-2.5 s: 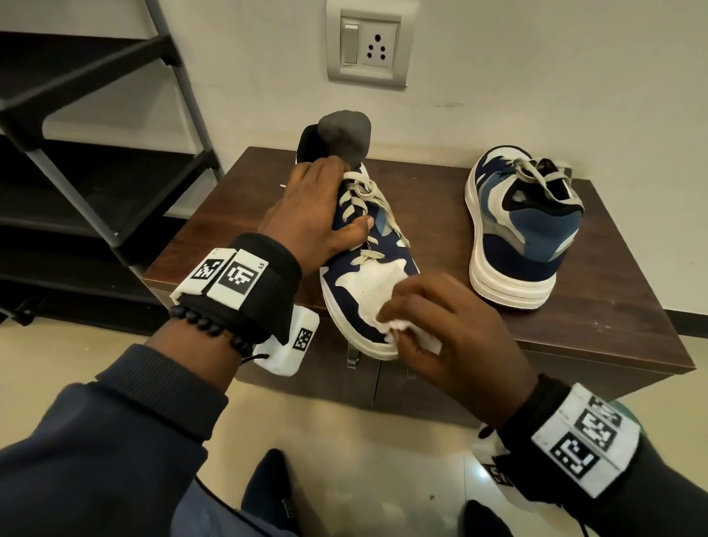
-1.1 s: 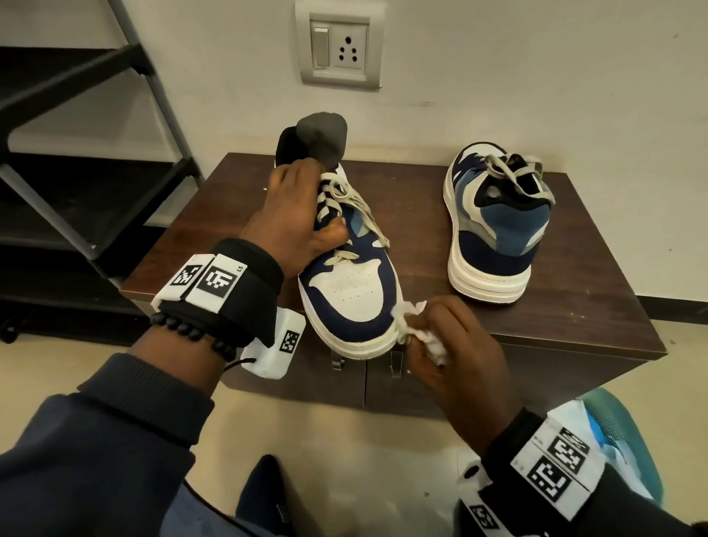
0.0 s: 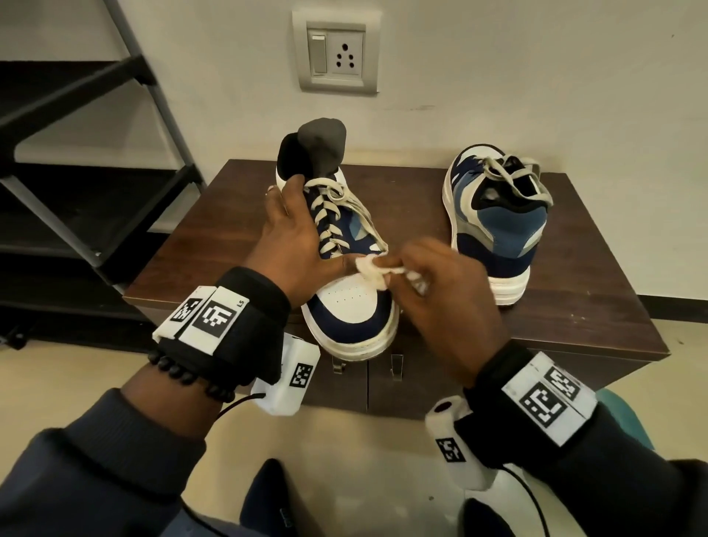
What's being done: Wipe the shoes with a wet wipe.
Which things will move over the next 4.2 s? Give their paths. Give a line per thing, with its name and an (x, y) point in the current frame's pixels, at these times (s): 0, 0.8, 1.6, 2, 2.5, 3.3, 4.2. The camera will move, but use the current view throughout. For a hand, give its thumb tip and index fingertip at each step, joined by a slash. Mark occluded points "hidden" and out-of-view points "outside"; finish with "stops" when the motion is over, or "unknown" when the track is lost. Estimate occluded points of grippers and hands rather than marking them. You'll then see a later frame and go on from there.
navy and white sneaker: (344, 249) (336, 252) (336, 252) (339, 250) (331, 242) (344, 246) (342, 242)
white wet wipe: (382, 272) (367, 270) (402, 296) (363, 343) (310, 282) (392, 333) (368, 280)
left hand: (364, 265)/(301, 179) (341, 272)/(313, 176) (341, 269)/(312, 175) (342, 265)/(314, 176) (323, 240)/(315, 177) (342, 264)/(326, 171) (334, 262)/(310, 244)
right hand: (394, 279)/(383, 269) (383, 274)/(369, 261) (386, 305)/(381, 291) (381, 340)/(380, 320) (333, 281)/(323, 275) (396, 333)/(388, 324) (381, 281)/(369, 271)

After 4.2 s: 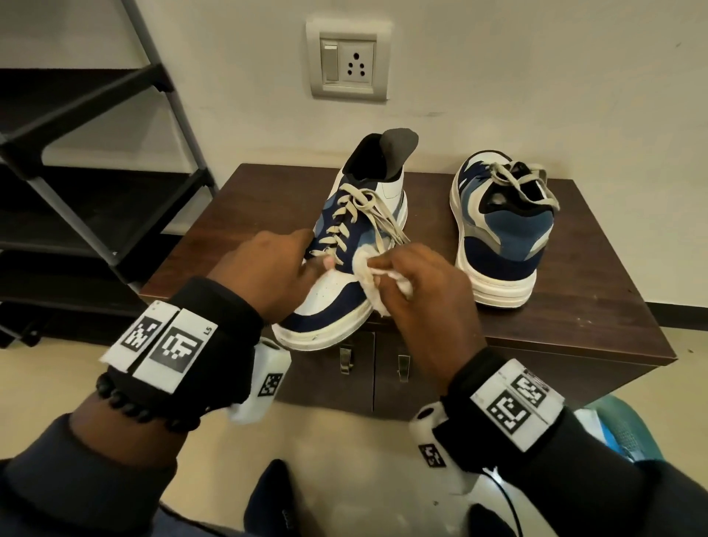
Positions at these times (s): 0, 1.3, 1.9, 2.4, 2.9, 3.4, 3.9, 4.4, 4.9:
navy and white sneaker: (352, 244) (365, 238) (365, 238) (357, 239) (360, 237) (380, 240) (348, 221) (347, 226) (336, 231)
white wet wipe: (378, 279) hidden hidden hidden (586, 475) stops
left hand: (345, 262)/(320, 245) (371, 293)/(331, 227) (376, 299)/(334, 225) (366, 305)/(334, 230) (365, 297)/(332, 227) (372, 315)/(334, 232) (362, 293)/(303, 229) (362, 291)/(301, 230) (355, 290)/(302, 229)
right hand: (389, 281)/(378, 272) (588, 479)/(593, 472) (476, 186)/(485, 171) (375, 253)/(384, 254) (399, 114)/(407, 159) (339, 74)/(355, 92) (412, 133)/(416, 137) outside (337, 224)/(370, 230)

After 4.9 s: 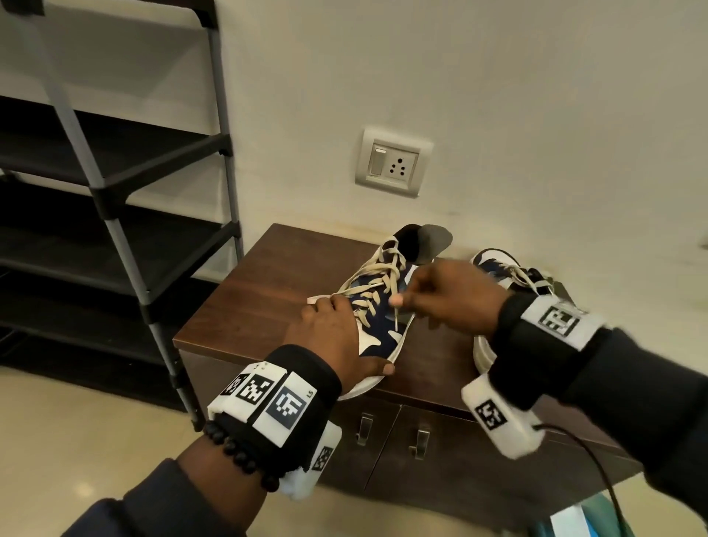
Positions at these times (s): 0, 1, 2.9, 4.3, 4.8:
navy and white sneaker: (379, 304) hidden hidden (393, 300) (395, 299)
white wet wipe: outside outside hidden (399, 353) (393, 352)

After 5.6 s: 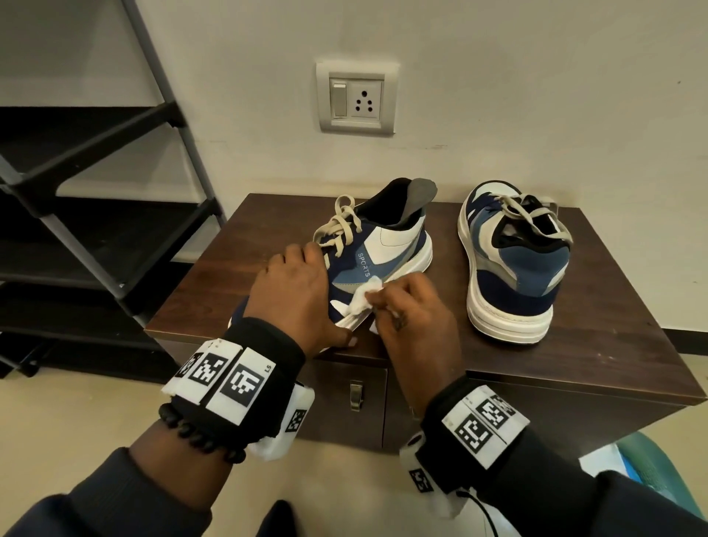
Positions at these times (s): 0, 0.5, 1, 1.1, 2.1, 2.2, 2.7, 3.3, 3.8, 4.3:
navy and white sneaker: (365, 257) (362, 261) (362, 268) (362, 269) (340, 280) (351, 254) (351, 278) (353, 276) stops
white wet wipe: (364, 297) (357, 323) (346, 302) (351, 318) (347, 237) (322, 279) (365, 320) (350, 322) (343, 292) (343, 318)
left hand: (360, 340)/(319, 258) (342, 331)/(313, 255) (334, 343)/(315, 259) (336, 344)/(317, 259) (333, 340)/(314, 264) (332, 340)/(315, 265) (331, 331)/(311, 248) (346, 330)/(329, 235) (341, 329)/(329, 241) (336, 329)/(321, 243)
right hand: (378, 311)/(370, 301) (376, 333)/(368, 316) (359, 330)/(352, 317) (363, 344)/(356, 330) (354, 272)/(353, 252) (334, 304)/(331, 284) (382, 319)/(370, 309) (365, 347)/(355, 328) (360, 334)/(352, 314) (364, 338)/(355, 317)

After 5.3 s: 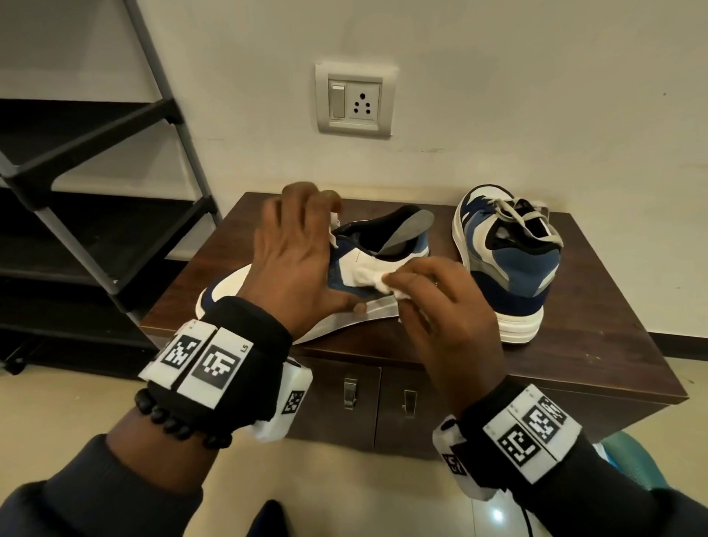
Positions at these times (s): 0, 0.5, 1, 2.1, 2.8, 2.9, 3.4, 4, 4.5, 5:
navy and white sneaker: (343, 275) (353, 275) (344, 278) (341, 275) (335, 280) (342, 288) (311, 273) (318, 274) (328, 278) (328, 278)
white wet wipe: (378, 277) (376, 298) (368, 277) (361, 300) (387, 259) (418, 241) (384, 275) (372, 326) (381, 314) (364, 330)
left hand: (368, 303)/(346, 221) (362, 306)/(364, 241) (364, 289)/(366, 248) (341, 291)/(365, 246) (361, 272)/(361, 219) (374, 261)/(383, 244) (372, 279)/(381, 262) (357, 271)/(378, 267) (342, 281)/(364, 274) (344, 268)/(366, 264)
right hand: (402, 297)/(396, 275) (394, 303)/(388, 285) (387, 301)/(383, 286) (377, 323)/(373, 302) (427, 268)/(420, 246) (438, 252)/(430, 229) (398, 298)/(399, 284) (391, 342)/(387, 328) (395, 329)/(385, 303) (397, 330)/(388, 313)

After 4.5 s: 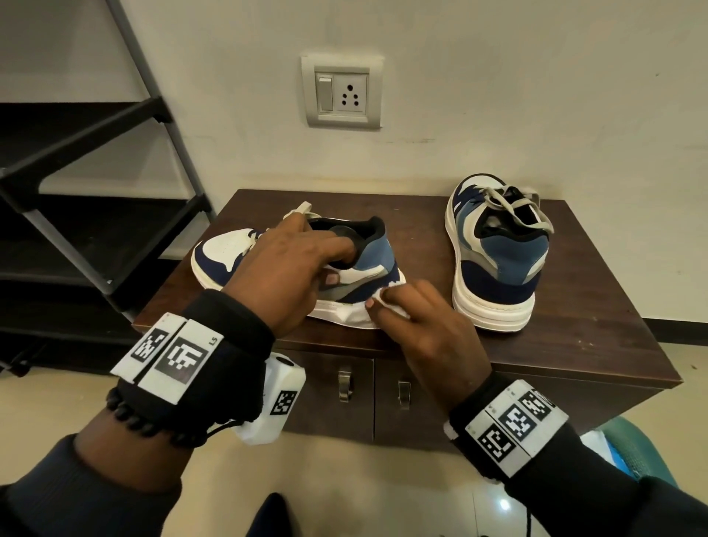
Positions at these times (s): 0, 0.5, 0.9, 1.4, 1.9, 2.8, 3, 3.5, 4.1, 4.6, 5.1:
white wet wipe: (371, 307) (354, 323) (366, 308) (364, 282) (368, 291) (358, 323) (359, 328) (316, 254) (319, 313) (333, 300) (337, 309)
left hand: (331, 274)/(350, 267) (331, 261)/(353, 257) (365, 233)/(364, 240) (369, 239)/(370, 233) (355, 257)/(373, 247) (368, 249)/(367, 260) (369, 254)/(373, 250) (329, 248)/(349, 247) (328, 238)/(342, 254) (339, 234)/(344, 260) (342, 239)/(351, 261)
right hand: (384, 320)/(374, 296) (387, 322)/(377, 305) (388, 325)/(375, 307) (389, 296)/(382, 275) (407, 292)/(398, 276) (388, 334)/(375, 316) (392, 343)/(377, 329) (356, 271)/(351, 258) (351, 319)/(343, 306) (363, 318)/(354, 303) (374, 302)/(363, 287)

